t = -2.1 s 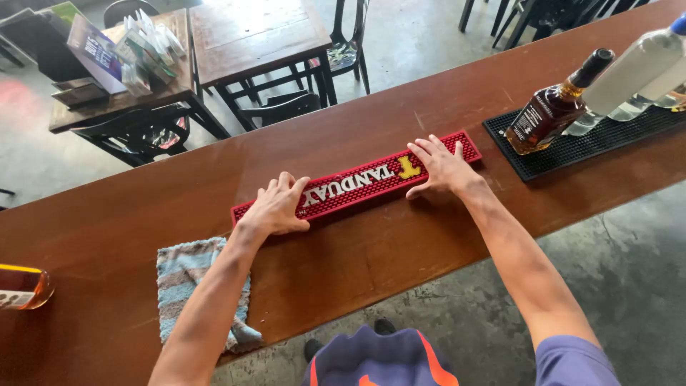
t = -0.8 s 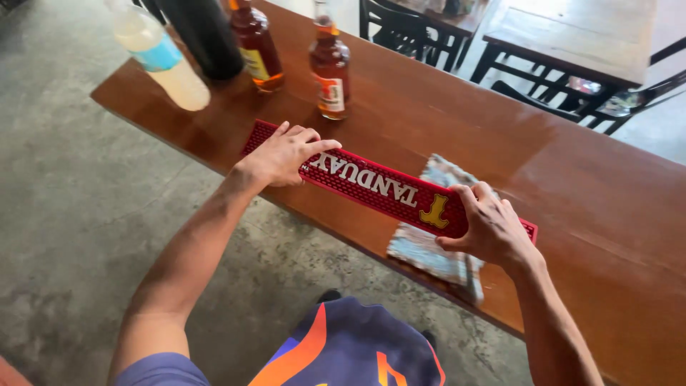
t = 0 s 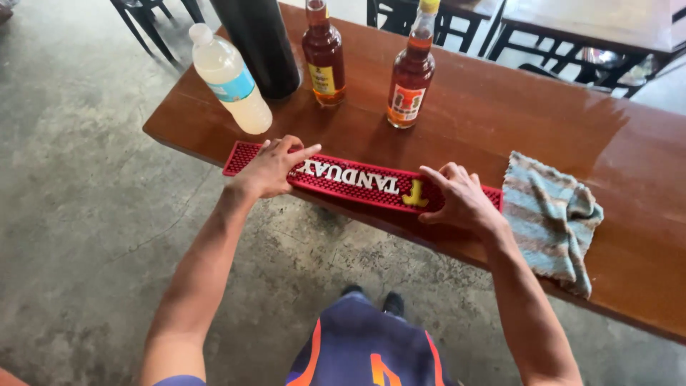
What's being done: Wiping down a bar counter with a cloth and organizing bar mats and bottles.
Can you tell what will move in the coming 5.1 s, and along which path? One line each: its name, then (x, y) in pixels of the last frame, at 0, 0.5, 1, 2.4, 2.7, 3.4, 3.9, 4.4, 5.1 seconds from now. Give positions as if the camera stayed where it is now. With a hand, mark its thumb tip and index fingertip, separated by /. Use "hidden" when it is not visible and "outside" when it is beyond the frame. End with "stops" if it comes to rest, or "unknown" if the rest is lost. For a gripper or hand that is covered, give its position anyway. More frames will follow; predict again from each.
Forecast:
red Tanduay bar mat: (361, 180) (323, 181) (308, 176) (308, 176) (308, 176) (308, 176) (308, 176) (313, 191) (265, 166)
blue and grey striped cloth: (550, 218) (550, 218) (494, 223) (583, 255) (584, 252) (548, 235) (558, 258) (558, 262) (547, 238)
plastic bottle with blue label: (232, 84) (232, 84) (182, 90) (506, 196) (498, 183) (418, 98) (460, 109) stops
left hand: (288, 183)/(317, 146) (275, 199)/(276, 161) (215, 103)/(165, 76) (526, 210)/(500, 204) (510, 203)/(496, 195) (438, 124)/(416, 81) (433, 183)/(417, 147) (269, 208)/(287, 161) (512, 229)/(537, 215)
right hand: (423, 221)/(421, 169) (402, 202)/(423, 165) (451, 204)/(487, 188) (552, 236)/(595, 229) (548, 238)/(596, 229) (501, 231)/(525, 199) (524, 246)/(563, 224) (525, 248)/(551, 223) (528, 228)/(560, 212)

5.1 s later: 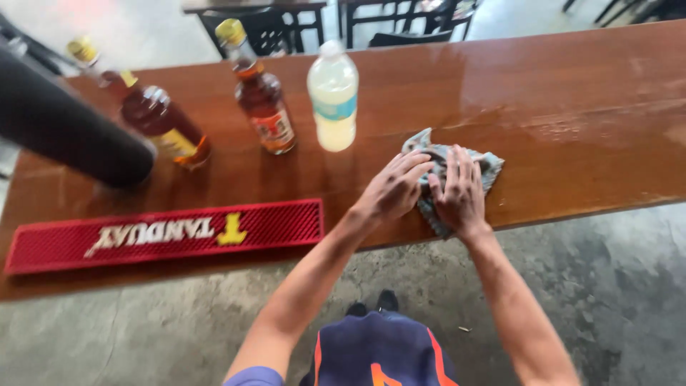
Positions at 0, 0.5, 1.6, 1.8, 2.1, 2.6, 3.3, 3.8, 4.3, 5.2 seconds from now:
blue and grey striped cloth: (448, 178) (458, 134) (459, 63) (466, 77) (481, 110) (489, 167) (470, 115) (449, 52) (445, 54) (482, 138)
left hand: (417, 184)/(430, 164) (446, 136)/(446, 100) (463, 71)/(451, 43) (471, 90)/(456, 62) (489, 126)/(472, 94) (491, 173)/(475, 156) (469, 111)/(455, 86) (449, 45)/(436, 24) (443, 36)/(432, 21) (483, 153)/(470, 124)
right hand: (431, 176)/(451, 149) (448, 141)/(461, 111) (457, 62)/(459, 33) (462, 84)/(464, 56) (478, 116)/(479, 86) (492, 186)/(489, 153) (472, 119)/(473, 89) (451, 51)/(449, 27) (445, 43)/(443, 24) (480, 158)/(479, 126)

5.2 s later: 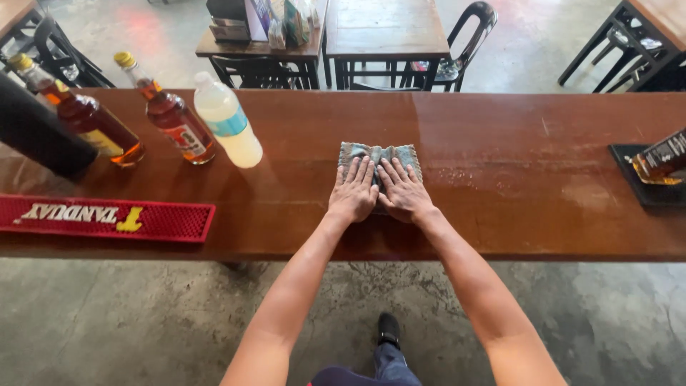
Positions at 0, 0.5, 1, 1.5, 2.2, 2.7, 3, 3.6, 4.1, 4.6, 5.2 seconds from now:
blue and grey striped cloth: (379, 175) (386, 220) (386, 202) (387, 143) (398, 109) (402, 120) (406, 144) (421, 211) (354, 245) (345, 233) (452, 226)
left hand: (375, 187)/(369, 161) (385, 244)/(377, 213) (386, 205)/(380, 177) (390, 141)/(384, 119) (398, 101)/(393, 83) (401, 122)/(394, 103) (405, 146)/(396, 124) (417, 228)/(409, 198) (350, 272)/(341, 238) (356, 260)/(334, 227) (465, 250)/(443, 213)
right hand: (378, 193)/(381, 166) (387, 248)/(390, 215) (388, 214)/(391, 184) (392, 150)/(396, 125) (397, 109)/(402, 90) (402, 132)/(409, 105) (405, 159)/(412, 129) (419, 238)/(426, 200) (353, 289)/(353, 239) (350, 265)/(348, 231) (462, 261)/(460, 220)

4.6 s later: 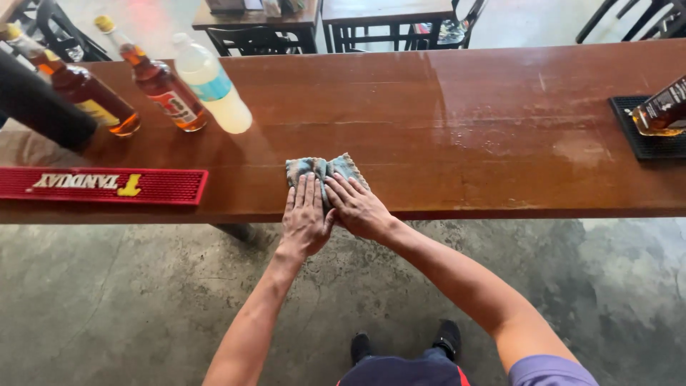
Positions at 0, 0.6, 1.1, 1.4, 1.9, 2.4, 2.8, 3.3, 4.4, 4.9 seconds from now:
blue and grey striped cloth: (325, 184) (430, 177) (474, 169) (459, 135) (439, 84) (437, 81) (439, 89) (443, 131) (456, 175) (441, 133)
left hand: (335, 210)/(315, 179) (441, 200)/(422, 165) (481, 175)/(464, 150) (463, 129)/(450, 107) (442, 71)/(432, 52) (442, 55)/(432, 61) (443, 86)/(434, 67) (447, 142)/(435, 118) (459, 184)/(443, 160) (442, 124)/(428, 103)
right hand: (330, 215)/(328, 183) (438, 211)/(437, 171) (481, 188)/(483, 156) (465, 140)/(465, 116) (446, 78)/(446, 55) (444, 66)/(445, 59) (444, 95)/(447, 74) (450, 147)/(451, 122) (465, 193)/(461, 166) (445, 132)/(443, 107)

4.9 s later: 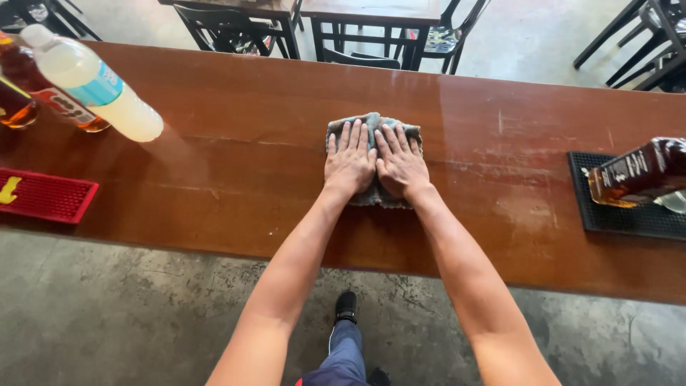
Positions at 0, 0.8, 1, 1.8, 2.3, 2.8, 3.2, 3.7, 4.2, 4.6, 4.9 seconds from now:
blue and grey striped cloth: (374, 160) (375, 93) (373, 92) (360, 125) (349, 238) (313, 356) (281, 376) (298, 245) (322, 207) (326, 131) (327, 106)
left hand: (374, 151)/(362, 124) (374, 63)/(365, 66) (372, 55)/(367, 70) (359, 136)/(352, 108) (350, 288)/(338, 240) (274, 341)/(280, 323) (284, 376)/(290, 337) (241, 211)/(238, 192) (321, 198)/(311, 167) (329, 119)/(316, 95) (330, 87)/(316, 64)
right hand: (378, 160)/(379, 131) (379, 72)/(385, 70) (379, 64)/(385, 73) (365, 142)/(370, 114) (362, 283)/(357, 239) (365, 324)/(358, 314) (268, 365)/(280, 353) (343, 211)/(346, 187) (326, 214)/(323, 176) (324, 134)/(328, 103) (321, 100)/(325, 73)

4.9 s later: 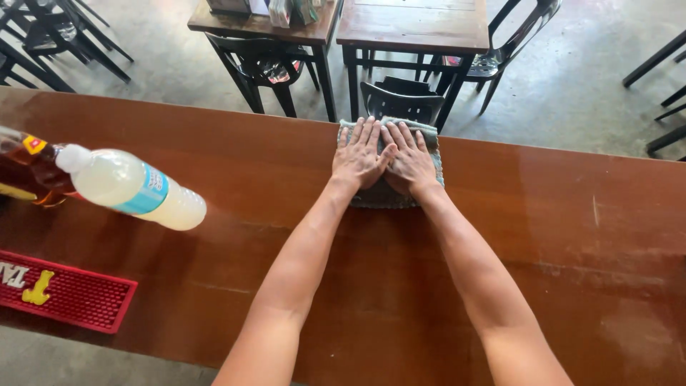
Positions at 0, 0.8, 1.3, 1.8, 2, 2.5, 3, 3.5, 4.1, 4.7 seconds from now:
blue and grey striped cloth: (388, 163) (376, 206) (367, 312) (359, 322) (358, 298) (366, 206) (375, 149) (375, 147) (356, 216) (238, 277)
left hand: (395, 146)/(376, 117) (382, 215)/(358, 175) (374, 336)/(349, 278) (368, 352)/(344, 289) (363, 304)/(343, 252) (373, 198)/(354, 163) (380, 129)/(363, 104) (380, 125)/(366, 106) (358, 221)/(343, 184) (231, 285)/(200, 251)
right hand: (381, 156)/(385, 126) (369, 213)/(373, 177) (356, 326)/(362, 281) (351, 338)/(358, 295) (351, 296)/(358, 257) (363, 204)/(365, 170) (373, 138)/(373, 110) (374, 131)/(374, 107) (352, 224)/(356, 186) (197, 235)/(216, 200)

